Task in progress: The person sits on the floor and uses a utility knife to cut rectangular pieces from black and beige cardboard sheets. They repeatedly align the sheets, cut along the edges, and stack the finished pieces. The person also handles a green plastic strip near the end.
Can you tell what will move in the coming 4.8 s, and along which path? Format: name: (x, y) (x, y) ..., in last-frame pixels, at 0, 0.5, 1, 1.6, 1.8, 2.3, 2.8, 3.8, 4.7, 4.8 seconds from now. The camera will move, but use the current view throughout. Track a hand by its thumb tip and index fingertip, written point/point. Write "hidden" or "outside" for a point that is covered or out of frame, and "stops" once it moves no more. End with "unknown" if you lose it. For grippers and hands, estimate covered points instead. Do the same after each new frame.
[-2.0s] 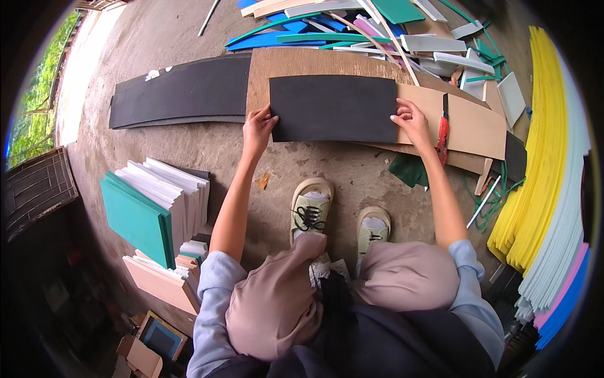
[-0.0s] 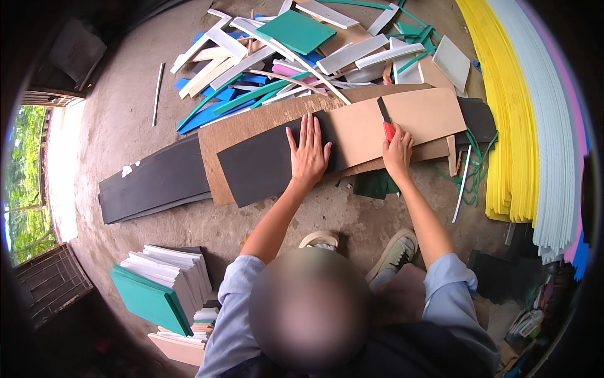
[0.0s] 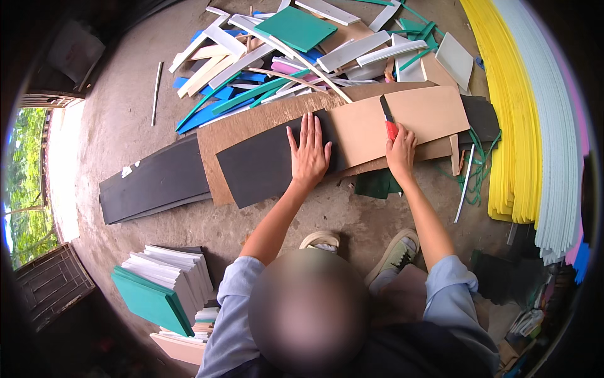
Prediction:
black rectangular template sheet: (274, 161) (275, 156) (274, 157) (276, 155) (274, 154) (272, 155) (273, 155) (238, 131) (202, 124) (202, 124)
red utility knife: (391, 128) (346, 129) (338, 126) (358, 193) (362, 194) (335, 119) (355, 184) (342, 93) (375, 118) (382, 128)
long beige sheet: (394, 124) (394, 124) (394, 124) (394, 124) (394, 124) (394, 124) (394, 124) (366, 115) (360, 136) (363, 135)
left hand: (331, 142)/(318, 118) (330, 139)/(319, 114) (330, 137)/(319, 113) (331, 136)/(320, 112) (329, 136)/(318, 112) (328, 138)/(318, 114) (328, 136)/(319, 112) (292, 145)/(290, 137) (341, 130)/(329, 122) (347, 127)/(335, 121)
right hand: (392, 140)/(403, 124) (344, 136)/(350, 134) (338, 134)/(345, 133) (357, 199)/(364, 195) (361, 203)/(367, 198) (335, 127)/(341, 123) (354, 191)/(360, 191) (337, 92)/(340, 91) (370, 122)/(376, 120) (378, 133)/(386, 135)

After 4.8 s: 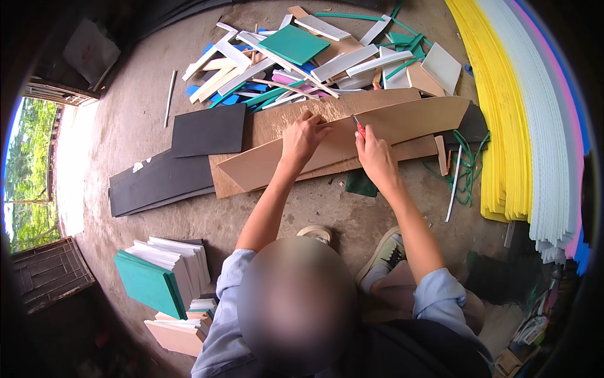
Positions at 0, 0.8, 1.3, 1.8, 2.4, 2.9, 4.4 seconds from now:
red utility knife: (361, 129) (356, 145) (355, 147) (348, 167) (365, 175) (439, 110) (322, 101)
long beige sheet: (349, 140) (356, 133) (360, 136) (352, 147) (400, 131) stops
beige rectangular piece: hidden hidden hidden hidden (277, 157) (365, 117) (283, 121)
left hand: (332, 131)/(322, 126) (336, 133)/(327, 127) (338, 139)/(331, 134) (337, 149)/(331, 142) (330, 138)/(323, 129) (338, 110)/(326, 93) (256, 145)/(244, 133)
right hand: (359, 135)/(366, 136) (358, 155)/(366, 158) (357, 156)/(363, 159) (347, 170)/(353, 168) (369, 185)/(374, 185) (433, 121)/(448, 116) (304, 117)/(311, 112)

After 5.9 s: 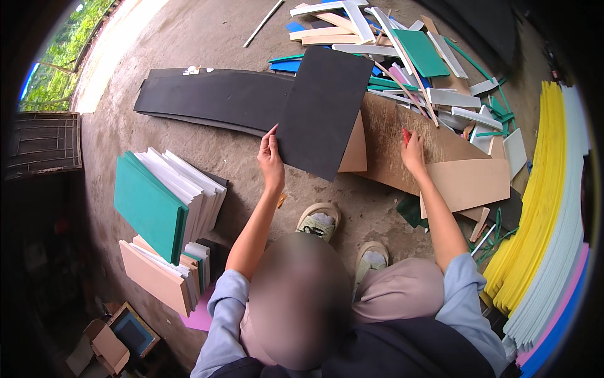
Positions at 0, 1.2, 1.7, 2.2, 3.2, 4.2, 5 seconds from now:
beige rectangular piece: (356, 151) (356, 151) (356, 121) (359, 123) (358, 124) (364, 119) (364, 105)
left hand: (273, 135)/(277, 127) (304, 138)/(286, 117) (306, 141)/(288, 119) (315, 148)/(292, 123) (313, 145)/(286, 121) (350, 162)/(347, 125) (310, 143)/(301, 111)
right hand: (403, 140)/(411, 131) (372, 132)/(371, 126) (359, 123)/(362, 120) (359, 124)/(360, 120) (359, 124)/(359, 119) (362, 122)/(365, 115) (360, 142)/(363, 134)

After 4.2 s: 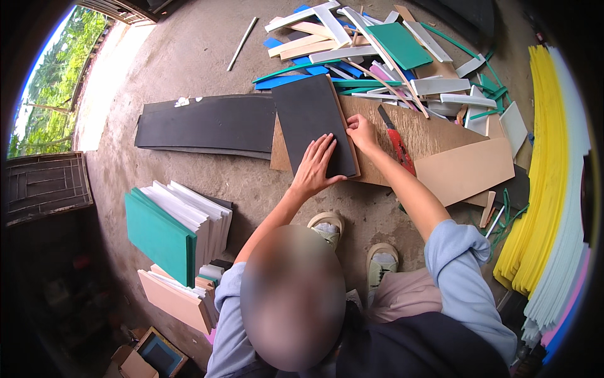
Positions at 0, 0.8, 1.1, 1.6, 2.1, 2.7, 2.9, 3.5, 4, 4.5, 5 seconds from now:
red utility knife: (396, 141) (396, 141) (396, 141) (396, 141) (396, 141) (396, 141) (396, 141) (387, 136) (331, 92) (340, 126) (370, 210)
beige rectangular piece: (345, 128) (336, 113) (334, 118) (341, 126) stops
left hand: (341, 171)/(330, 136) (300, 160)/(285, 131) (299, 160)/(283, 131) (328, 161)/(305, 120) (330, 143)/(312, 103) (317, 114)/(300, 78) (316, 114)/(298, 78) (331, 165)/(317, 109) (332, 158)/(319, 109) (337, 151)/(320, 108) (334, 148)/(315, 105)
right hand: (347, 128)/(349, 121) (347, 149)/(350, 141) (346, 149)/(347, 142) (398, 152)/(407, 139) (353, 182)/(352, 161) (353, 183)/(352, 162) (351, 183)/(351, 161) (389, 147)/(396, 129) (332, 99)/(338, 96) (343, 134)/(349, 129) (373, 221)/(377, 214)

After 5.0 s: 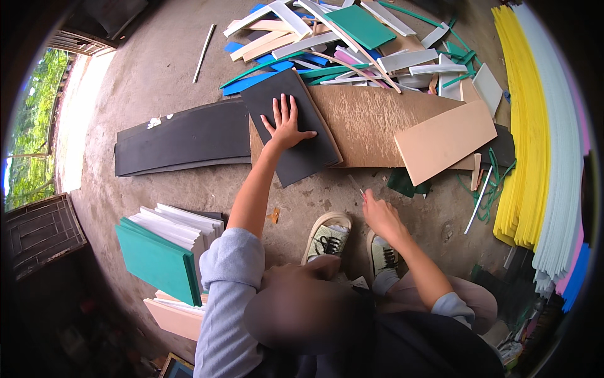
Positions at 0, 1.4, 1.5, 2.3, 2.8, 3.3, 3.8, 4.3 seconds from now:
red utility knife: (362, 193) (335, 114) (330, 103) (350, 173) (344, 119) (313, 91) (367, 174) (339, 128)
beige rectangular piece: (324, 121) (324, 121) (324, 121) (324, 121) (324, 121) (324, 121) (324, 121) (306, 95)
right hand: (367, 204)/(369, 196) (339, 135)/(346, 130) (333, 118)/(339, 113) (353, 181)/(356, 175) (344, 128)/(350, 124) (313, 101)/(317, 96) (360, 177)/(367, 179) (328, 126)/(335, 125)

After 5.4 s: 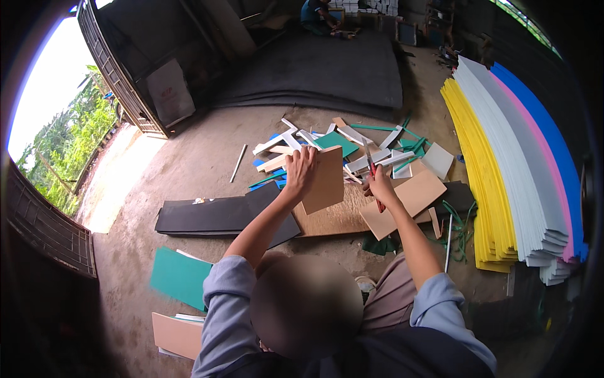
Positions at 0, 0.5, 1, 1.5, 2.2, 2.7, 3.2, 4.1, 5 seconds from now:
red utility knife: (374, 174) (359, 183) (355, 184) (354, 181) (367, 252) (362, 217) (358, 206) (353, 231) (410, 162)
beige rectangular piece: (324, 180) (334, 201) (337, 198) (338, 199) (336, 187) (338, 180) (339, 185) (337, 173) (342, 169)
left hand: (316, 161)/(313, 147) (334, 182)/(333, 166) (335, 177)/(339, 166) (343, 182)/(343, 171) (345, 182)/(344, 167) (346, 170)/(351, 160) (345, 173)/(348, 162) (352, 184)/(346, 177) (317, 138)/(312, 138)
right hand: (368, 175)/(374, 171) (358, 186)/(364, 182) (356, 190)/(362, 185) (354, 186)/(360, 184) (362, 240)/(362, 245) (363, 222)/(368, 223) (358, 210)/(363, 210) (351, 235)/(356, 235) (395, 163)/(398, 161)

